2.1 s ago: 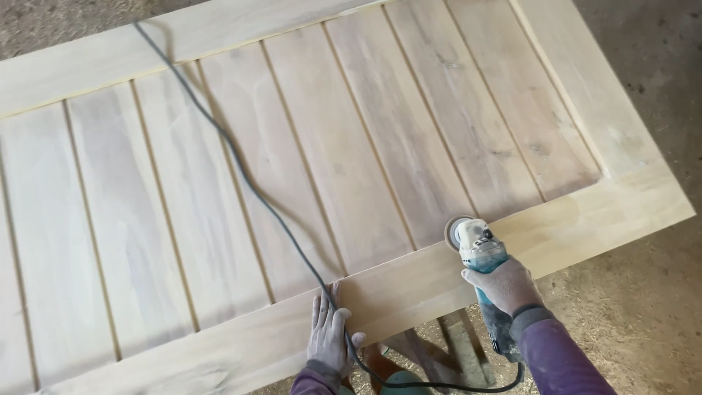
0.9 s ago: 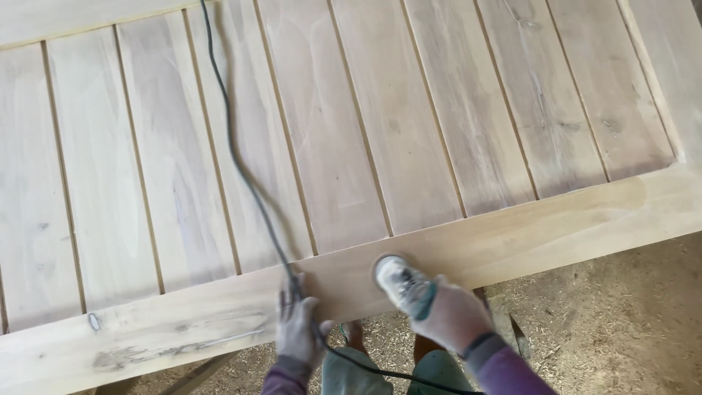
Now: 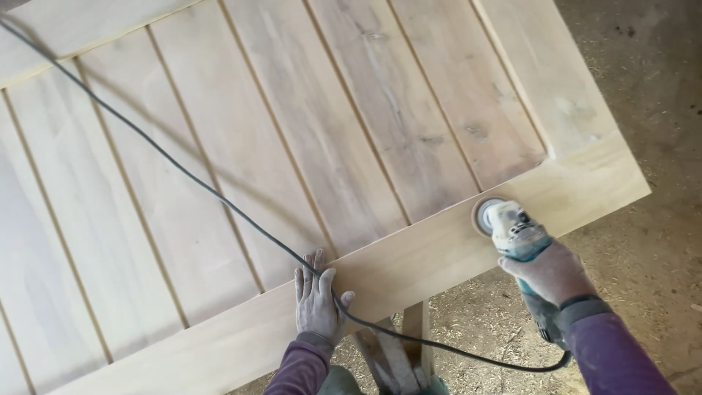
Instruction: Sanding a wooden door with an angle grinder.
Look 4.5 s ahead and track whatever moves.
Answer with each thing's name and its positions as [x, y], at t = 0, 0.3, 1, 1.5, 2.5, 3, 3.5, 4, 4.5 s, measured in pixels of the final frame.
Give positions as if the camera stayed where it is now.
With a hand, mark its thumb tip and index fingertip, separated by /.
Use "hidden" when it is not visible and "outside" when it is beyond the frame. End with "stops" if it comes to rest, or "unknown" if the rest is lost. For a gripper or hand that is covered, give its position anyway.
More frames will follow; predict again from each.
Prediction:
teal corded angle grinder: [526, 250] [578, 210] [506, 225] [580, 203] [365, 258] [149, 344] [273, 364] [408, 315] [499, 277]
left hand: [355, 290]/[333, 271] [372, 264]/[355, 252] [389, 264]/[379, 263] [402, 256]/[394, 255] outside/[194, 379] outside [149, 385]/[154, 372] [286, 336]/[275, 317] [283, 337]/[273, 311]
right hand: [500, 264]/[513, 248] [551, 214]/[573, 213] [487, 243]/[493, 225] [551, 204]/[567, 198] [335, 272]/[362, 251] [137, 372]/[162, 348] [262, 384]/[288, 362] [388, 338]/[409, 316] [470, 276]/[491, 274]

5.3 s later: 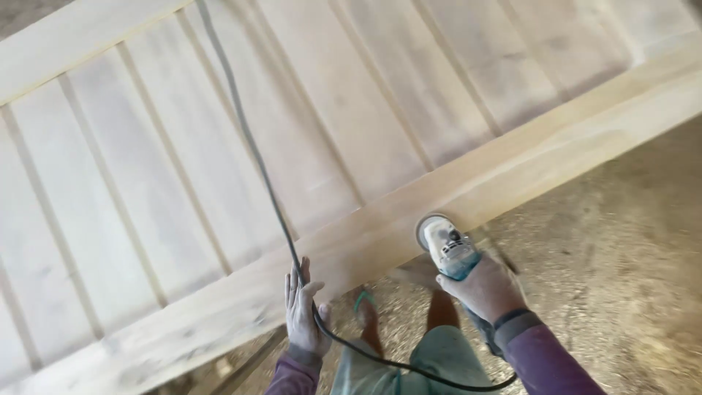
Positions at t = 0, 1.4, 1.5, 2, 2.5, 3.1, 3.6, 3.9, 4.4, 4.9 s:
teal corded angle grinder: [463, 266] [518, 274] [527, 272] [596, 249] [560, 255] [447, 305] [530, 267] [477, 289] [308, 332] [459, 285]
left hand: [326, 301]/[321, 285] [416, 282]/[402, 271] [425, 278]/[410, 267] [427, 273]/[410, 262] [424, 272]/[407, 262] [361, 315]/[348, 303] [330, 334]/[312, 309] [320, 333]/[309, 302] [250, 326]/[239, 303] [355, 307]/[338, 283]
right hand: [439, 278]/[469, 246] [502, 291]/[528, 272] [508, 288]/[534, 269] [568, 256]/[580, 239] [535, 261]/[541, 247] [442, 322]/[457, 302] [500, 274]/[516, 263] [453, 298]/[467, 285] [312, 350]/[331, 322] [441, 307]/[463, 287]

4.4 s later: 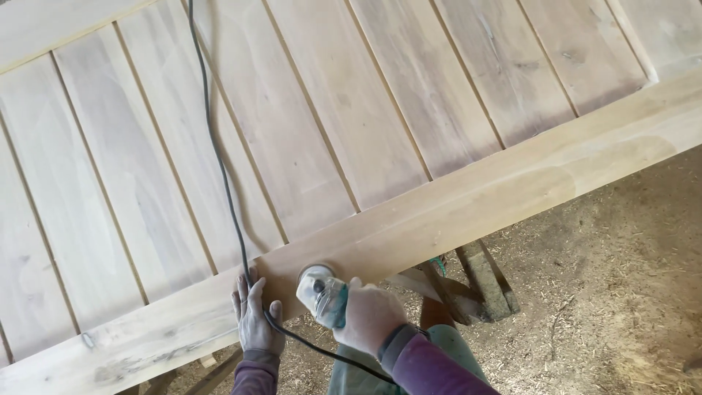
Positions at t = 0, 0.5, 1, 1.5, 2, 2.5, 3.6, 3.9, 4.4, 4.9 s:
teal corded angle grinder: [337, 306] [490, 262] [573, 235] [412, 260] [570, 218] [680, 177] [672, 218] [580, 234] [556, 244] outside
left hand: [278, 299]/[264, 278] [383, 282]/[364, 260] [400, 284]/[381, 262] [359, 302]/[349, 280] [426, 280]/[405, 275] [532, 223]/[505, 221] [560, 222]/[523, 217] [491, 252]/[464, 246] [454, 270]/[435, 262] [569, 206]/[537, 200]
right hand: [342, 324]/[359, 297] [472, 283]/[493, 264] [538, 238]/[554, 233] [406, 278]/[425, 258] [549, 237]/[557, 222] [659, 183]/[670, 177] [654, 224]/[654, 212] [573, 251]/[584, 233] [566, 263]/[568, 244] [690, 219]/[701, 205]

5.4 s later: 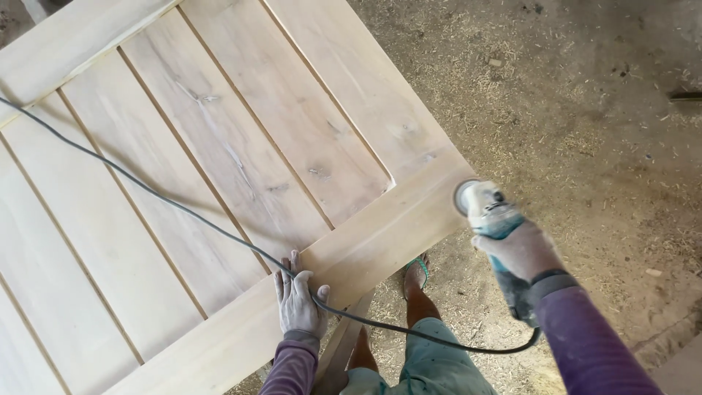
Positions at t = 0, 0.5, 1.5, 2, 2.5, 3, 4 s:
teal corded angle grinder: [502, 233] [413, 291] [492, 215] [425, 206] [307, 271] [320, 302] [256, 307]
left hand: [326, 282]/[310, 274] [303, 297]/[290, 287] [323, 290]/[307, 281] [313, 295]/[300, 289] [222, 343]/[219, 328] [247, 319]/[231, 309] [176, 338]/[179, 320]
right hand: [478, 243]/[491, 230] [394, 308]/[412, 287] [464, 223]/[481, 210] [406, 221]/[422, 205] [303, 293]/[320, 267] [324, 324]/[327, 300] [248, 330]/[263, 305]

